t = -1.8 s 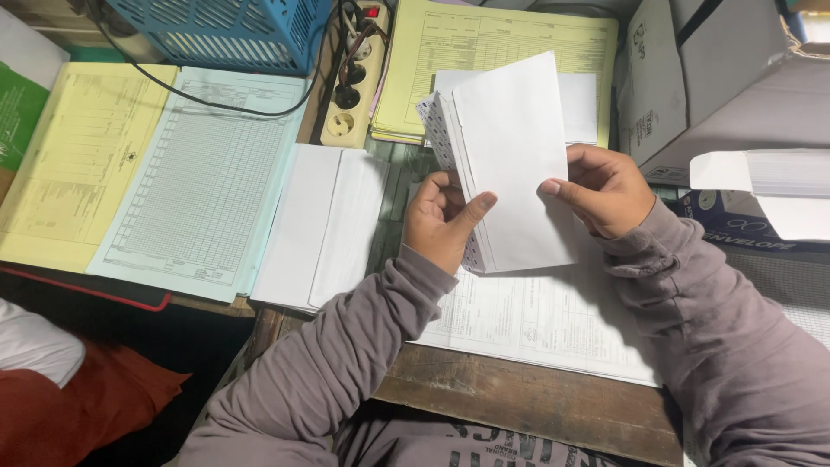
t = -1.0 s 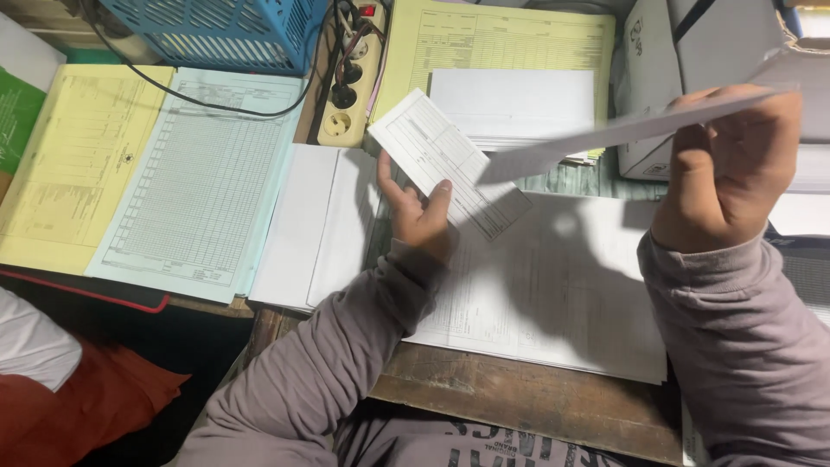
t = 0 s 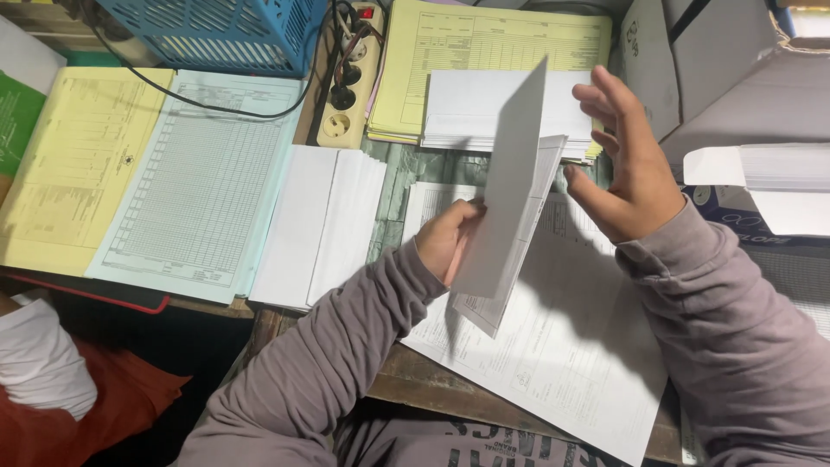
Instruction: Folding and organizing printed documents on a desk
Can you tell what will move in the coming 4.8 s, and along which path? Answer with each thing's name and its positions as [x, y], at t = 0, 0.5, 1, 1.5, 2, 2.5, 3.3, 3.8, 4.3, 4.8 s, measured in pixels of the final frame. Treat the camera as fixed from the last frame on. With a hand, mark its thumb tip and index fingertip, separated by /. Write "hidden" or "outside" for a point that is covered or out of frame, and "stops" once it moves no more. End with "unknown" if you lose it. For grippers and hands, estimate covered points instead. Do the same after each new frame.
white envelope: [508, 188] [502, 199] [358, 189] [317, 228] [309, 230] stops
creased printed form with narrow tables: [524, 236] [528, 264] [527, 276] [515, 331] [499, 273] [479, 198] [487, 198] [492, 203] [539, 222] [545, 230]
stack of white printed sheets: [537, 318] [537, 318] [537, 318] [537, 318] [537, 318] [535, 308] [533, 284] [533, 276] [537, 303] [537, 303]
left hand: [479, 202]/[511, 210] [439, 224]/[526, 206] [523, 269]/[536, 272] [539, 281]/[536, 272] [530, 272]/[533, 257] [465, 207]/[451, 182] [475, 213]/[459, 181] [480, 210]/[452, 160] [521, 230]/[514, 208] [522, 240]/[507, 223]
right hand: [571, 168]/[597, 75] [582, 164]/[572, 145] [440, 138]/[439, 112] [340, 164]/[329, 143] [339, 170]/[351, 154] [534, 361]/[547, 299] [543, 360]/[522, 290] [572, 307]/[529, 271] [589, 264]/[600, 212] [591, 249]/[596, 216]

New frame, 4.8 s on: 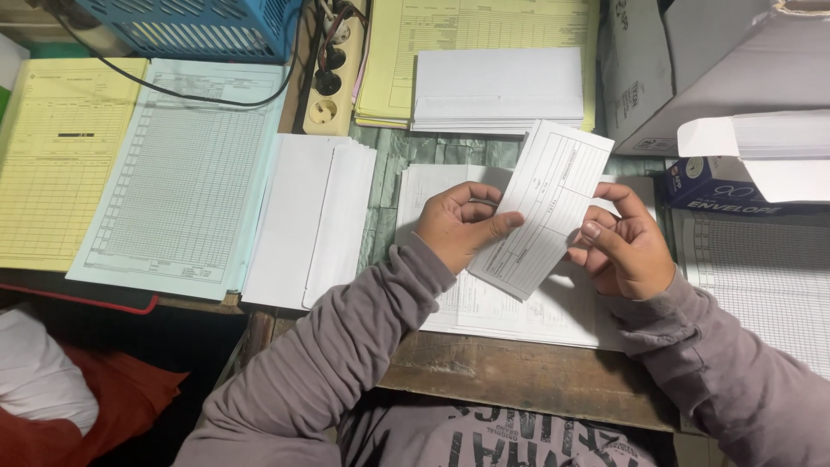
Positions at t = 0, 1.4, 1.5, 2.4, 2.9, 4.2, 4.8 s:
creased printed form with narrow tables: [541, 210] [568, 239] [573, 240] [558, 227] [558, 227] [564, 239] [534, 246]
left hand: [519, 220]/[503, 204] [535, 230]/[543, 188] [533, 239]/[517, 171] [483, 189]/[481, 163] [471, 177]/[470, 165] [553, 268]/[546, 209] [440, 235]/[440, 159]
right hand: [587, 228]/[591, 194] [613, 245]/[600, 207] [613, 242]/[602, 201] [651, 250]/[668, 257] [652, 244]/[674, 241] [582, 267]/[586, 208] [638, 272]/[635, 172]

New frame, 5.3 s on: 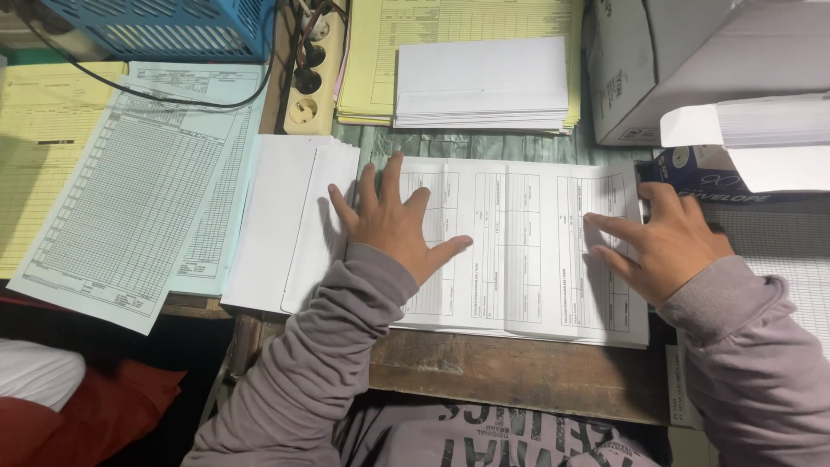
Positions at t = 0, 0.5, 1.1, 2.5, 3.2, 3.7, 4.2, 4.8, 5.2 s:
creased printed form with narrow tables: [512, 246] [516, 248] [522, 252] [528, 271] [525, 256] [517, 254] [517, 256] [516, 258] [523, 262]
left hand: [469, 240]/[423, 198] [470, 243]/[519, 222] [516, 303]/[517, 231] [528, 272]/[497, 179] [507, 260]/[444, 173] [491, 220]/[452, 155] [486, 219]/[449, 160] [485, 223]/[448, 164] [511, 266]/[489, 186]
right hand: [592, 256]/[591, 219] [555, 263]/[585, 203] [523, 269]/[512, 208] [521, 240]/[542, 187] [513, 253]/[557, 179] [503, 253]/[509, 181] [495, 306]/[487, 217] [494, 304]/[484, 220] [507, 256]/[521, 186]

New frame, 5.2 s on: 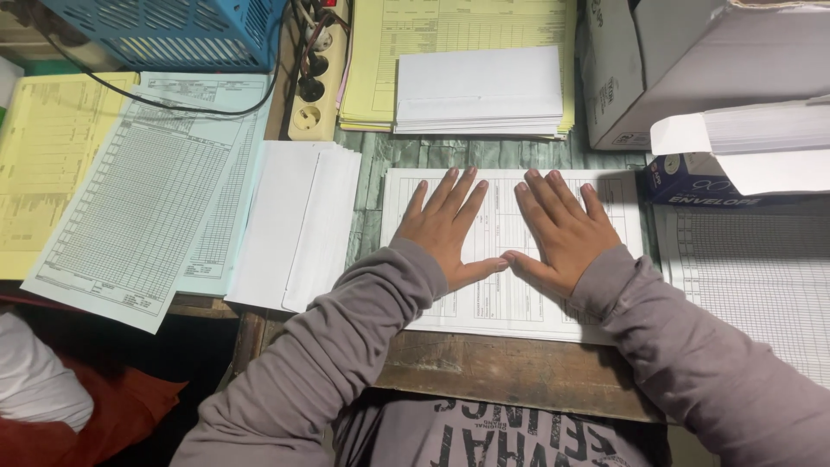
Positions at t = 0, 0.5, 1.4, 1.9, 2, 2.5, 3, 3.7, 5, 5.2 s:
creased printed form with narrow tables: [511, 253] [518, 256] [475, 264] stops
white envelope: [480, 84] [480, 84] [480, 84] [480, 84] [480, 84] [477, 85] [479, 100] [484, 187] [499, 178] [499, 180]
left hand: [507, 264]/[486, 187] [465, 309]/[451, 183] [515, 327]/[539, 232] [513, 334]/[537, 241] [513, 332]/[538, 241] [515, 331]/[540, 260] [526, 262]/[514, 201] [454, 198]/[434, 152] [458, 192]/[452, 148] [466, 197]/[443, 153]
right hand: [504, 255]/[517, 187] [550, 307]/[546, 192] [573, 296]/[555, 193] [527, 151]/[512, 103] [533, 154]/[518, 106] [520, 136]/[517, 108] [528, 158]/[519, 136] [537, 176]/[530, 139] [530, 188]/[529, 160] [517, 186]/[515, 158]

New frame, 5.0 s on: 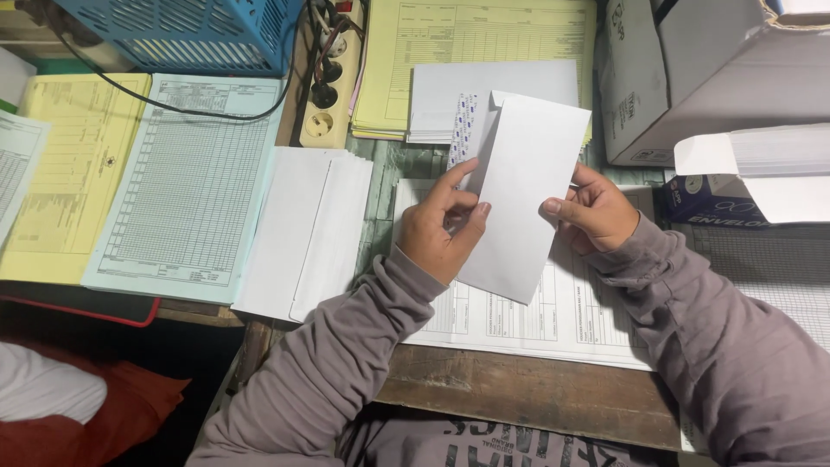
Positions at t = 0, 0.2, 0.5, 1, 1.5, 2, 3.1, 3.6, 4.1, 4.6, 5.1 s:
white envelope: [521, 195] [522, 197] [522, 189] [563, 162] [539, 192] [529, 211] [224, 159] [305, 223] [300, 233] stops
creased printed form with box grids: hidden hidden [479, 163] [445, 161] [468, 235] [472, 269] [504, 208] [504, 213] [505, 218] [523, 224] [543, 229]
left hand: [480, 209]/[475, 163] [487, 213]/[464, 167] [475, 203]/[451, 180] [416, 166]/[396, 143] [477, 205]/[483, 197] [487, 209]/[481, 200] [265, 242]/[280, 222] [341, 262]/[317, 242] [395, 239]/[370, 203] [515, 230]/[492, 189] [518, 235]/[510, 214]
right hand: [549, 203]/[549, 175] [538, 202]/[537, 174] [552, 200]/[553, 178] [600, 172]/[580, 138] [568, 180]/[554, 158] [556, 197]/[548, 191] [582, 179]/[527, 173] [577, 187]/[526, 177] [539, 203]/[522, 175] [550, 197]/[568, 163] [551, 197]/[534, 189]

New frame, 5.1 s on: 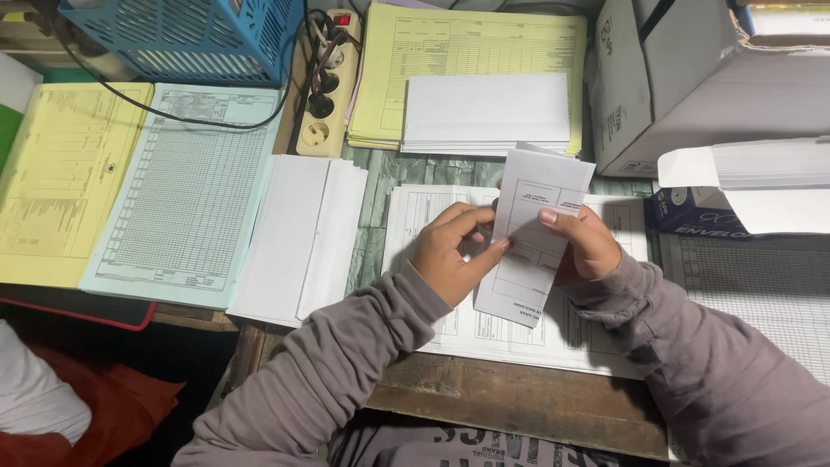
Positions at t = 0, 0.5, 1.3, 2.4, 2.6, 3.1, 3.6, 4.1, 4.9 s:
creased printed form with box grids: [532, 236] [495, 230] [518, 206] [512, 269] [514, 269] [520, 271] [523, 275] stops
left hand: [506, 241]/[499, 221] [478, 223]/[488, 211] [456, 221]/[461, 176] [452, 264]/[400, 180] [455, 258]/[399, 180] [462, 258]/[417, 185] [482, 288]/[508, 228] [524, 333]/[513, 232] [510, 331]/[493, 222]
right hand: [538, 205]/[523, 197] [522, 251]/[531, 188] [582, 202]/[571, 180] [603, 276]/[584, 234] [594, 268]/[591, 236] [577, 272]/[602, 243] [561, 286]/[552, 224] [526, 294]/[542, 225] [500, 294]/[516, 222]

